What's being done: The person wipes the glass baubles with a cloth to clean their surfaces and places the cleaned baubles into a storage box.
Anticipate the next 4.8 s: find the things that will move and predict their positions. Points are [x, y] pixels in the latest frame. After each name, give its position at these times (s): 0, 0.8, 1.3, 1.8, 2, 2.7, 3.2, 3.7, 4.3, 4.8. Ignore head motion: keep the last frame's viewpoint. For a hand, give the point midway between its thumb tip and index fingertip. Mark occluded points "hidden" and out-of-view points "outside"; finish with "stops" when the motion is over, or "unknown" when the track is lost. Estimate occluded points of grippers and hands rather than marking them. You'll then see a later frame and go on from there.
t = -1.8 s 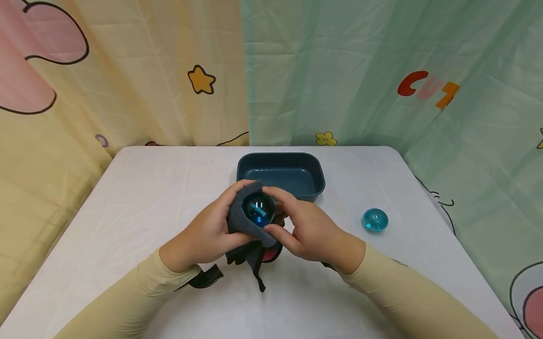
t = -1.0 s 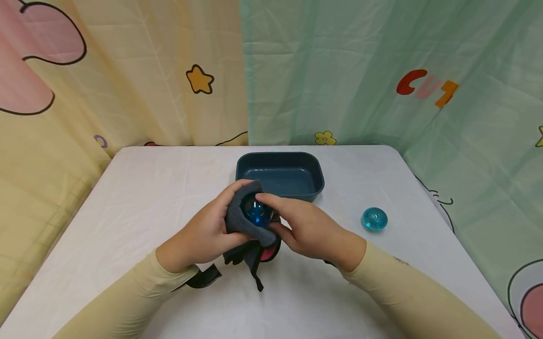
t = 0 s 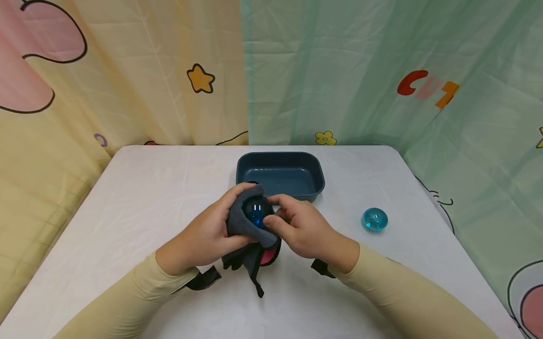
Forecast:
dark gray and pink cleaning cloth: [247, 238] [247, 236] [245, 239] [245, 239] [244, 239] [227, 226] [227, 229] [231, 231] stops
teal blue glass bauble: [258, 212] [258, 212] [257, 211] [256, 215] [255, 213] [279, 166] [271, 167] [269, 173] [278, 172] [278, 172]
left hand: [256, 212] [255, 211] [255, 212] [255, 211] [251, 211] [227, 209] [229, 213] [233, 215] stops
right hand: [262, 213] [260, 210] [261, 214] [258, 214] [258, 214] [280, 167] [268, 170] [267, 174] [296, 160] [365, 205]

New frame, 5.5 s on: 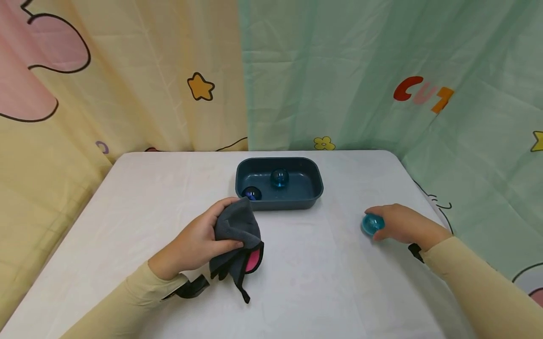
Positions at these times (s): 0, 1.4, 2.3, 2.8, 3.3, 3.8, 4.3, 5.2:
dark gray and pink cleaning cloth: [238, 238] [250, 242] [250, 253] stops
turquoise glass bauble: [372, 225] [281, 231] [265, 234] [264, 233] [261, 230] [263, 233] [261, 230] [260, 230]
left hand: [241, 223] [255, 223] [262, 233] [264, 233] [259, 227] stops
right hand: [371, 228] [276, 234] [267, 235] [264, 238] [264, 231] [265, 240] [264, 232] [263, 234]

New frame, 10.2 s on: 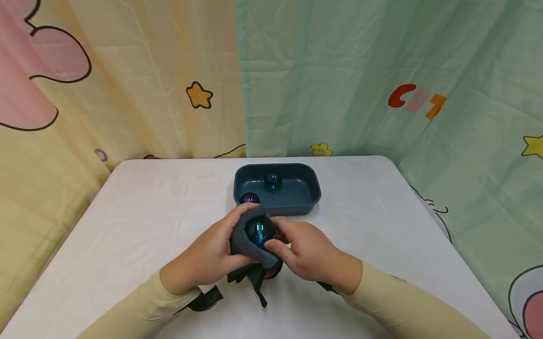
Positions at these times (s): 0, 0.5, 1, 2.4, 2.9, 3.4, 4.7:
right hand: [261, 235] [263, 235] [260, 235] [262, 239] [264, 248] [262, 238] [260, 236]

